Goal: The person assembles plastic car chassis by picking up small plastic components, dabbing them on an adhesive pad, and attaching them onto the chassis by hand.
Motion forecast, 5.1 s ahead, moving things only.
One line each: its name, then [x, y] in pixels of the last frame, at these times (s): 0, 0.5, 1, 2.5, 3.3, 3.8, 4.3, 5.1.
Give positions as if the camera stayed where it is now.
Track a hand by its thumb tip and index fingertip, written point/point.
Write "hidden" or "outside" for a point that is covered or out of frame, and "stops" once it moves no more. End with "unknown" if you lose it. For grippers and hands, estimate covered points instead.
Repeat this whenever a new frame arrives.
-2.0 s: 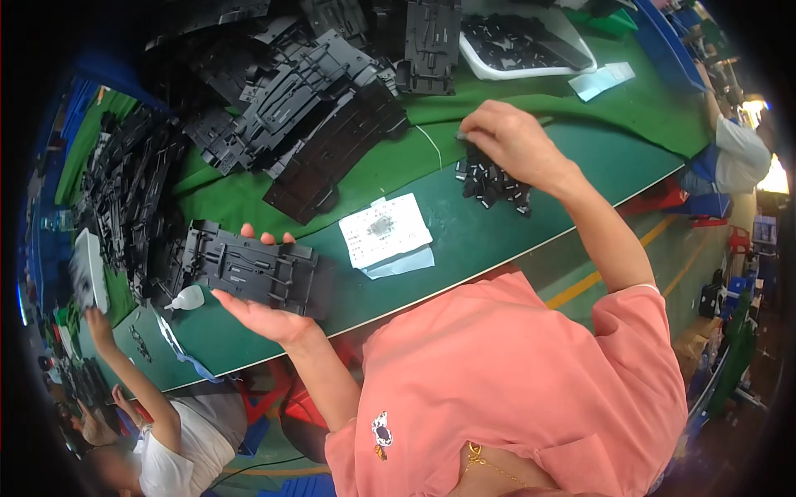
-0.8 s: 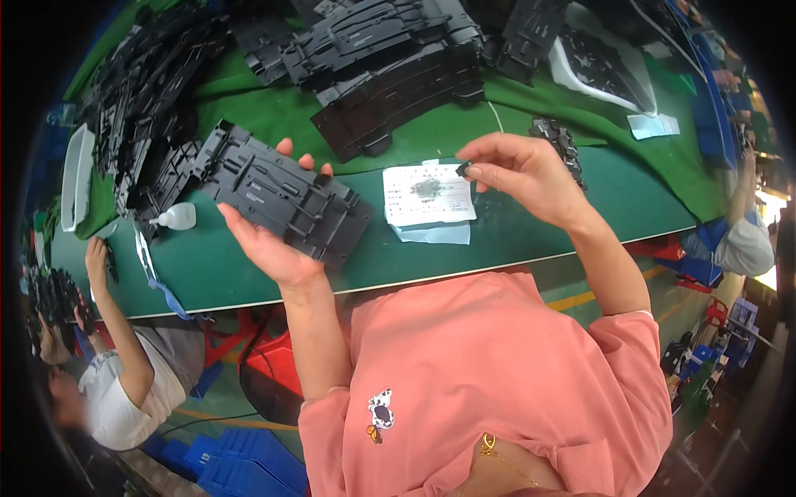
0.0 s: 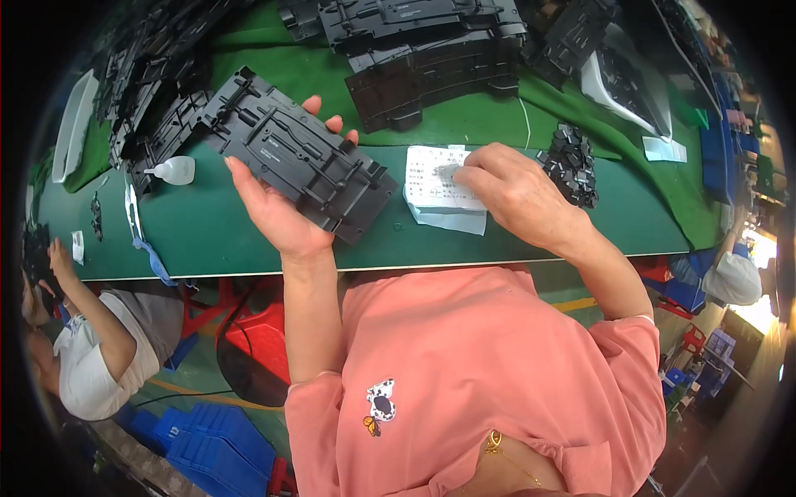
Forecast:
black plastic car chassis: [298, 154] [301, 153] [302, 152] [366, 129] [381, 125] [357, 125] [338, 136] [290, 142]
small black plastic component: [455, 178] [453, 171] [452, 168] [410, 242] [409, 245] [405, 248] [394, 234] hidden
left hand: [225, 166]/[281, 101] [227, 165]/[283, 101] [230, 161]/[286, 100] [292, 110]/[396, 87] [316, 102]/[410, 90] [285, 124]/[373, 77] [309, 208]/[333, 84] [213, 163]/[296, 83]
right hand: [479, 188]/[466, 178] [468, 175]/[470, 168] [461, 168]/[468, 171] [452, 242]/[431, 237] [452, 254]/[431, 240] [444, 231]/[442, 219] [411, 233]/[414, 253] [435, 230]/[431, 250]

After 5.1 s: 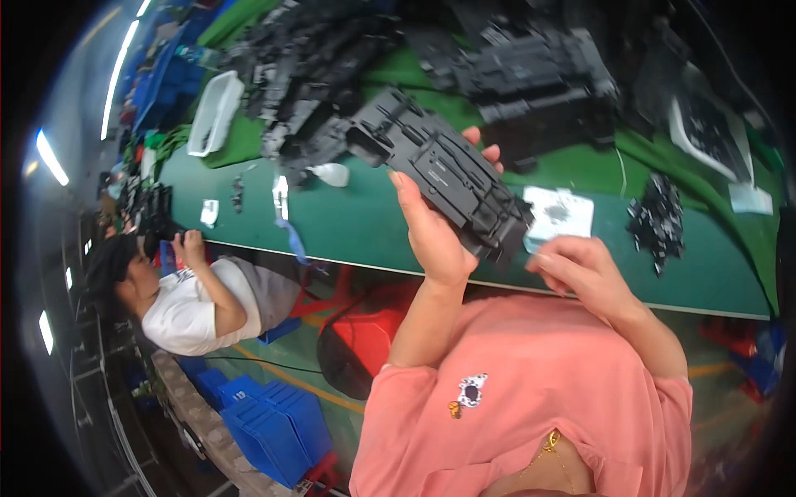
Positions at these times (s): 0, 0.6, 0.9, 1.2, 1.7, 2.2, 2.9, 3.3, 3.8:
black plastic car chassis: [442, 171] [269, 59] [284, 56] [284, 56] [284, 56] [284, 56] [284, 56] hidden hidden
black plastic car chassis: [547, 128] [547, 128] [547, 128] [554, 128] [535, 150] [501, 161] [516, 179] [543, 224] [555, 228]
left hand: [383, 175]/[444, 128] [243, 87]/[248, 79] [251, 88]/[263, 96] [473, 128]/[460, 99] [464, 129]/[440, 99] [422, 154]/[403, 91] [391, 148]/[436, 102] [479, 213]/[551, 196] [508, 199]/[595, 211]
right hand: [540, 257]/[535, 274] [584, 249]/[571, 258] [633, 162]/[625, 157] [605, 122]/[612, 101] [616, 215]/[626, 202] [579, 241]/[578, 229] [621, 221]/[616, 196] [645, 201]/[635, 183] [664, 175]/[658, 152]

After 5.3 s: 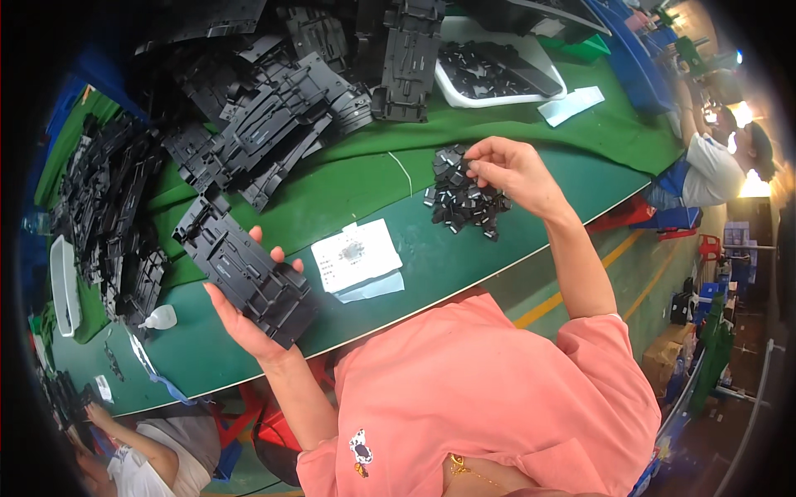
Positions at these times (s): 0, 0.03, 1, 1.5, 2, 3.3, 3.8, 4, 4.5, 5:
black plastic car chassis: [246, 268] [245, 269] [239, 271] [240, 271] [240, 271] [255, 260] [262, 247] [266, 243] stops
small black plastic component: [466, 163] [466, 163] [356, 246] [361, 245] [357, 242] [353, 272] [325, 320] stops
left hand: [205, 288]/[231, 234] [205, 288]/[230, 234] [200, 290]/[226, 233] [201, 289]/[228, 233] [201, 289]/[228, 233] [211, 273]/[247, 216] [230, 259]/[266, 212] [232, 260]/[269, 210] [236, 256]/[269, 210] [235, 262]/[266, 208]
right hand: [474, 167]/[468, 160] [473, 169]/[466, 160] [375, 246]/[366, 241] [383, 244]/[371, 240] [371, 241]/[369, 233] [370, 270]/[361, 263] [351, 310]/[332, 312] [359, 309]/[336, 311] stops

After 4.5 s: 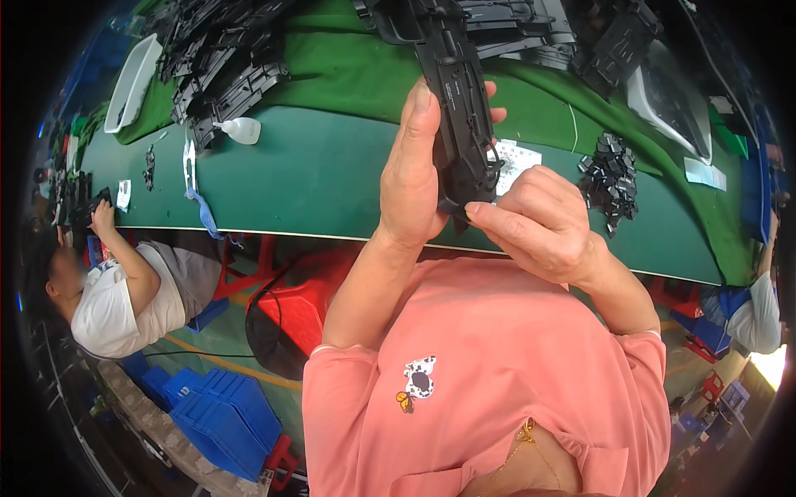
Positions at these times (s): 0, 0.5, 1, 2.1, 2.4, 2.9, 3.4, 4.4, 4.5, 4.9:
black plastic car chassis: [455, 99] [458, 100] [414, 91] [369, 102] [376, 105] [379, 110] stops
small black plastic component: hidden hidden hidden hidden hidden [596, 146] [584, 141] [507, 164] [506, 167] [501, 160]
left hand: [417, 87]/[465, 73] [418, 91]/[461, 70] [414, 156]/[403, 56] [319, 104]/[370, 66] [324, 105]/[375, 68] [326, 106]/[383, 71] [327, 105]/[388, 70] [331, 102]/[394, 70] stops
right hand: [495, 226]/[481, 208] [490, 223]/[476, 210] [476, 210]/[473, 228] [623, 145]/[620, 138] [608, 149]/[606, 138] [606, 148]/[605, 141] [595, 136]/[587, 134] [517, 166]/[518, 163] stops

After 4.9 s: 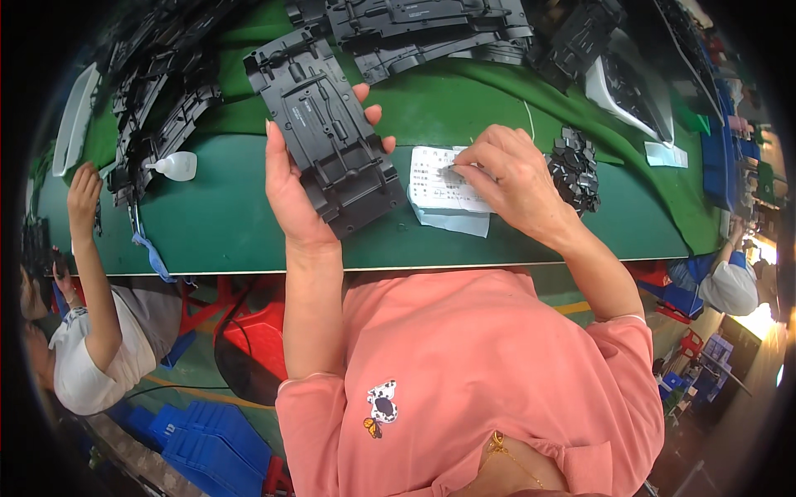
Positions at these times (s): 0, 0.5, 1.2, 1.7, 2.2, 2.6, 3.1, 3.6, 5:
black plastic car chassis: [323, 129] [319, 130] [314, 132] [332, 137] [362, 135] [367, 134] [371, 131] [366, 133] [311, 215]
small black plastic component: [453, 168] [460, 171] [472, 165] [467, 179] [452, 215] [450, 221] [453, 224] [456, 229] [434, 225]
right hand: [467, 172]/[467, 166] [473, 178]/[471, 172] [483, 158]/[481, 162] [490, 184]/[483, 179] [469, 224]/[473, 216] [478, 230]/[478, 223] [483, 235]/[476, 223] [489, 246]/[485, 230] [451, 245]/[448, 260]

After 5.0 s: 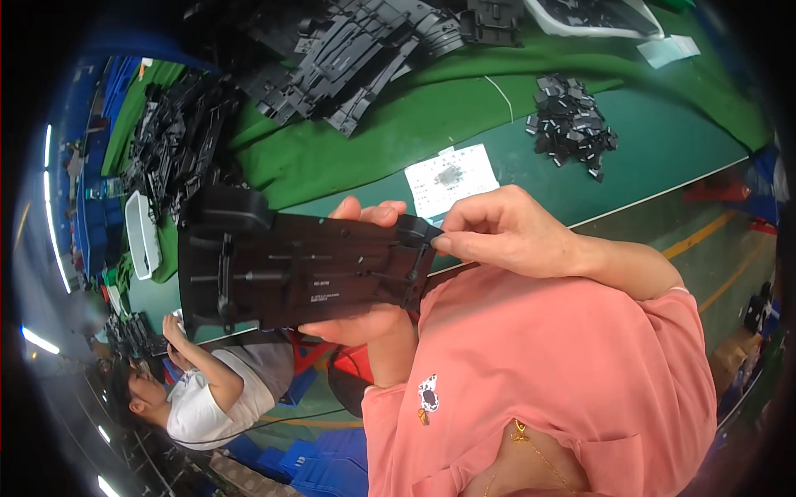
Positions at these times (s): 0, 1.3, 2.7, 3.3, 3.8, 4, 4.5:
black plastic car chassis: [311, 263] [308, 219] [351, 205] [257, 219] [162, 160] [142, 164] [142, 164]
black plastic car chassis: [348, 43] [348, 43] [348, 43] [348, 43] [348, 43] [348, 43] [330, 45]
left hand: [291, 334]/[322, 201] [283, 220]/[291, 170] [313, 208]/[333, 162] [242, 213]/[264, 160] [149, 201]/[168, 192] [148, 206]/[160, 195] [314, 192]/[328, 158]
right hand: [445, 245]/[453, 257] [452, 208]/[448, 207] [385, 189]/[400, 194] [480, 171]/[472, 169] [500, 133]/[494, 132] [446, 67]/[433, 46] [393, 52]/[360, 1]

